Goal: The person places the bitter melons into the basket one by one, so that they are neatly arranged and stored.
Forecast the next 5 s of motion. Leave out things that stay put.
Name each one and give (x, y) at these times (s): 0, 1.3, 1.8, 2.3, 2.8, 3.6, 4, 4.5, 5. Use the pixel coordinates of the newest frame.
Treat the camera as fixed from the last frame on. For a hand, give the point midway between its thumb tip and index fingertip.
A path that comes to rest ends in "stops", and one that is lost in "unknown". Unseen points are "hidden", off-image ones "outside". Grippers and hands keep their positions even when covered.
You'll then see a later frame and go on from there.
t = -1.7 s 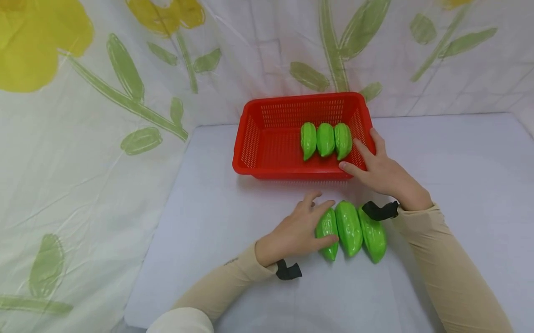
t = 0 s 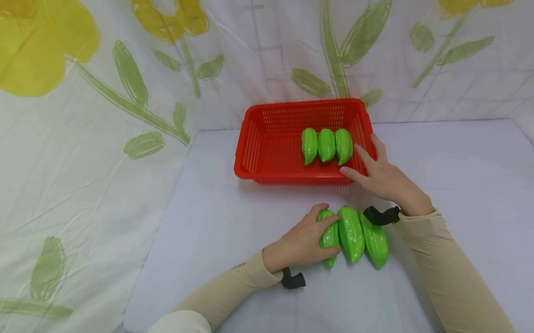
green bitter melon: (329, 238) (315, 184) (311, 151) (307, 137) (301, 134) (296, 143) stops
left hand: (336, 235) (322, 179) (317, 146) (312, 131) (306, 128) (300, 140) (302, 141) unknown

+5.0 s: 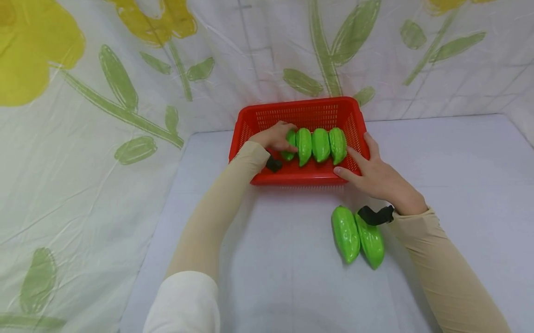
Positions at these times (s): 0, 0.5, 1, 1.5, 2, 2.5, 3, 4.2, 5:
left hand: (295, 139) (295, 136) (298, 119) (309, 130) (323, 158) (334, 193) (343, 220) (356, 231) (352, 231)

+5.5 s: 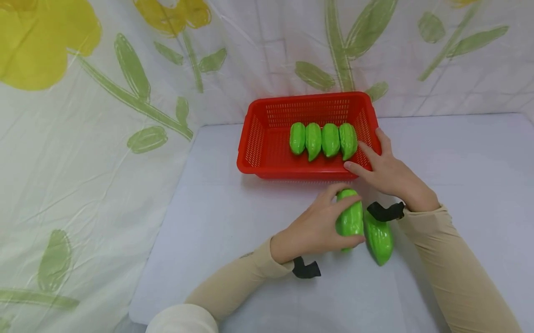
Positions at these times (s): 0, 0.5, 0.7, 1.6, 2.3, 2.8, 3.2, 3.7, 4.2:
green bitter melon: (350, 218) (331, 195) (316, 176) (292, 128) (286, 128) (282, 136) (281, 141) stops
left hand: (359, 221) (339, 194) (323, 173) (297, 121) (291, 123) (287, 135) stops

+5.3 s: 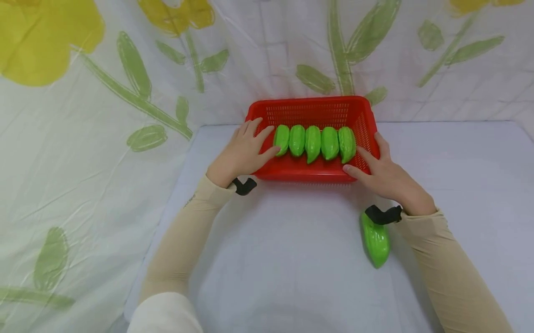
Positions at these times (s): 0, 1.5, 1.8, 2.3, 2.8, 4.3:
green bitter melon: (375, 239) (375, 239) (375, 239) (375, 239) (375, 239) (354, 201)
left hand: (272, 139) (261, 151) stops
right hand: (348, 157) (351, 157) (361, 164) (366, 196) (360, 228) (338, 199)

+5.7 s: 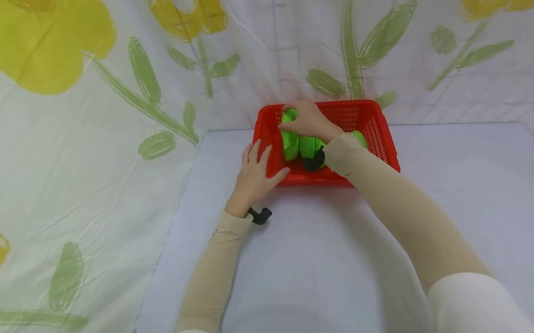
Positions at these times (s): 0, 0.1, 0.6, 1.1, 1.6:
green bitter melon: (289, 129) (285, 130) (276, 137) (275, 143) (275, 144)
right hand: (278, 119) (275, 120) (265, 126) (266, 132) (266, 131)

